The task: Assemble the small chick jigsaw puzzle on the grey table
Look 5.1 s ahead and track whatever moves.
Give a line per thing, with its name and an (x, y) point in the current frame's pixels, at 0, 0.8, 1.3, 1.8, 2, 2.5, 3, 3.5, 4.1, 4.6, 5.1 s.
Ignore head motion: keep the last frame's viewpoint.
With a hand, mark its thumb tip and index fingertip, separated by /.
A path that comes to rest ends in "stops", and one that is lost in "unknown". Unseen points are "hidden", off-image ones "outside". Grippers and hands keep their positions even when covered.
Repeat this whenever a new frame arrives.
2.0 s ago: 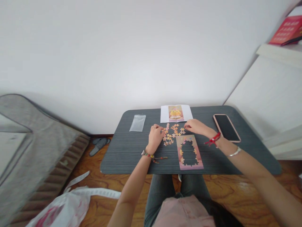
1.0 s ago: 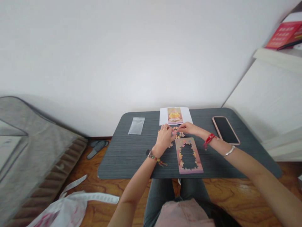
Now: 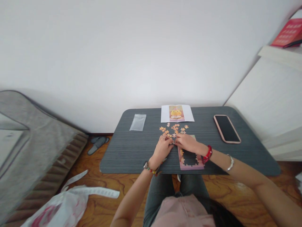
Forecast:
pink jigsaw piece: (174, 137) (180, 132) (181, 127) (179, 125) (179, 120) (179, 120) (186, 141) stops
left hand: (171, 145)/(173, 144) (180, 133)/(179, 131) (180, 129)/(180, 126) (179, 126)/(179, 124) (178, 121)/(178, 119) (179, 121)/(178, 119) (185, 142)/(185, 141) (184, 143)/(183, 143) (185, 144)/(186, 144) (184, 144)/(185, 145) (175, 140)/(176, 139)
right hand: (175, 143)/(176, 145) (181, 130)/(181, 134) (182, 129)/(181, 127) (181, 126)/(181, 125) (181, 121)/(180, 120) (180, 122)/(180, 120) (189, 143)/(186, 141) (188, 143)/(188, 143) (188, 144)/(188, 143) (189, 146)/(188, 146) (193, 133)/(190, 135)

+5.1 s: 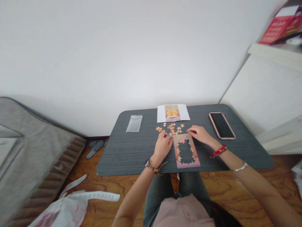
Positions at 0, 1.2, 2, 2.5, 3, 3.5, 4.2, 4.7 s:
left hand: (171, 139)/(173, 139) (159, 135)/(160, 134) (157, 136)/(159, 134) (160, 135)/(161, 134) (173, 131)/(174, 128) (158, 134)/(160, 133) (157, 139)/(160, 138) (160, 135)/(161, 134)
right hand: (189, 132)/(186, 133) (183, 129)/(184, 128) (185, 129)/(185, 129) (186, 131)/(186, 131) (183, 129)/(184, 128) (182, 129)/(182, 129) (178, 130)/(178, 132) (188, 130)/(186, 130)

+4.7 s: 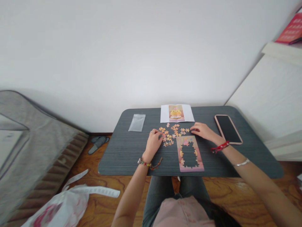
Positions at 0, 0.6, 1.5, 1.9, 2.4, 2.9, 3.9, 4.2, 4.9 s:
pink and orange jigsaw piece: hidden (166, 134) (180, 133) (184, 136) (186, 135) (188, 133) (191, 140) (189, 143) (187, 129)
left hand: (163, 136)/(164, 135) (166, 135)/(167, 133) (181, 133)/(181, 135) (183, 137)/(183, 142) (184, 140)/(181, 136) (183, 137)/(183, 135) (182, 142)/(183, 141) (185, 145)/(185, 145) (182, 131)/(182, 130)
right hand: (191, 131)/(190, 131) (185, 133)/(185, 135) (186, 134)/(187, 135) (188, 137)/(186, 136) (187, 134)/(187, 138) (190, 134)/(188, 133) (192, 141)/(191, 142) (193, 145)/(192, 146) (191, 130)/(189, 131)

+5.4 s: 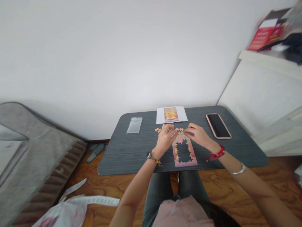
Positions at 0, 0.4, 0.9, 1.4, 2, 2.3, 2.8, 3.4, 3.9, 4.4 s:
pink and orange jigsaw piece: (182, 133) (185, 141) stops
left hand: (177, 134)/(177, 134) (181, 142)/(181, 141) (181, 143)/(183, 143) (182, 143)/(182, 145) (175, 142)/(178, 137) (162, 143)/(163, 138) (162, 143)/(164, 139) (156, 142)/(157, 138) (157, 142)/(158, 139) (155, 143)/(156, 140)
right hand: (184, 133)/(184, 134) (189, 140)/(188, 141) (188, 141)/(187, 142) (188, 143)/(186, 143) (190, 140)/(186, 137) (188, 142)/(185, 135) (188, 138)/(185, 133) (184, 131)/(185, 131) stops

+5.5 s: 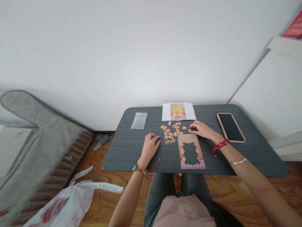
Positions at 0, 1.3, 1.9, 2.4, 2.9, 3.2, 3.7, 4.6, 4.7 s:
yellow-orange jigsaw piece: (190, 130) (185, 145) stops
left hand: (159, 141)/(160, 138) (160, 141)/(161, 138) (160, 141)/(161, 138) (160, 141)/(161, 138) (163, 142)/(165, 139) (178, 148)/(181, 145) (182, 150)/(185, 146) (183, 149)/(185, 146) (182, 147)/(184, 144)
right hand: (191, 132)/(190, 130) (186, 146)/(186, 147) (186, 146)/(186, 145) (186, 146)/(186, 146) (186, 146)/(186, 145) (186, 145)/(186, 145) (186, 146)/(187, 145) (190, 144)/(187, 143) (193, 141)/(190, 140)

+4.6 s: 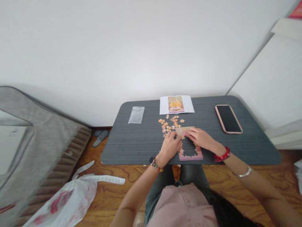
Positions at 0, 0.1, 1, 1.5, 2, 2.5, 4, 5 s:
left hand: (181, 142)/(183, 139) (180, 140)/(182, 137) (156, 129)/(158, 126) (157, 130)/(158, 128) (157, 131)/(158, 128) (157, 130)/(159, 128) (178, 122)/(179, 124) (179, 122)/(180, 123)
right hand: (187, 136)/(185, 136) (191, 133)/(188, 132) (188, 121)/(187, 122) (183, 122)/(183, 121) (184, 122)/(182, 121) (184, 123)/(184, 123) (180, 125)/(181, 124) (183, 126)/(181, 124)

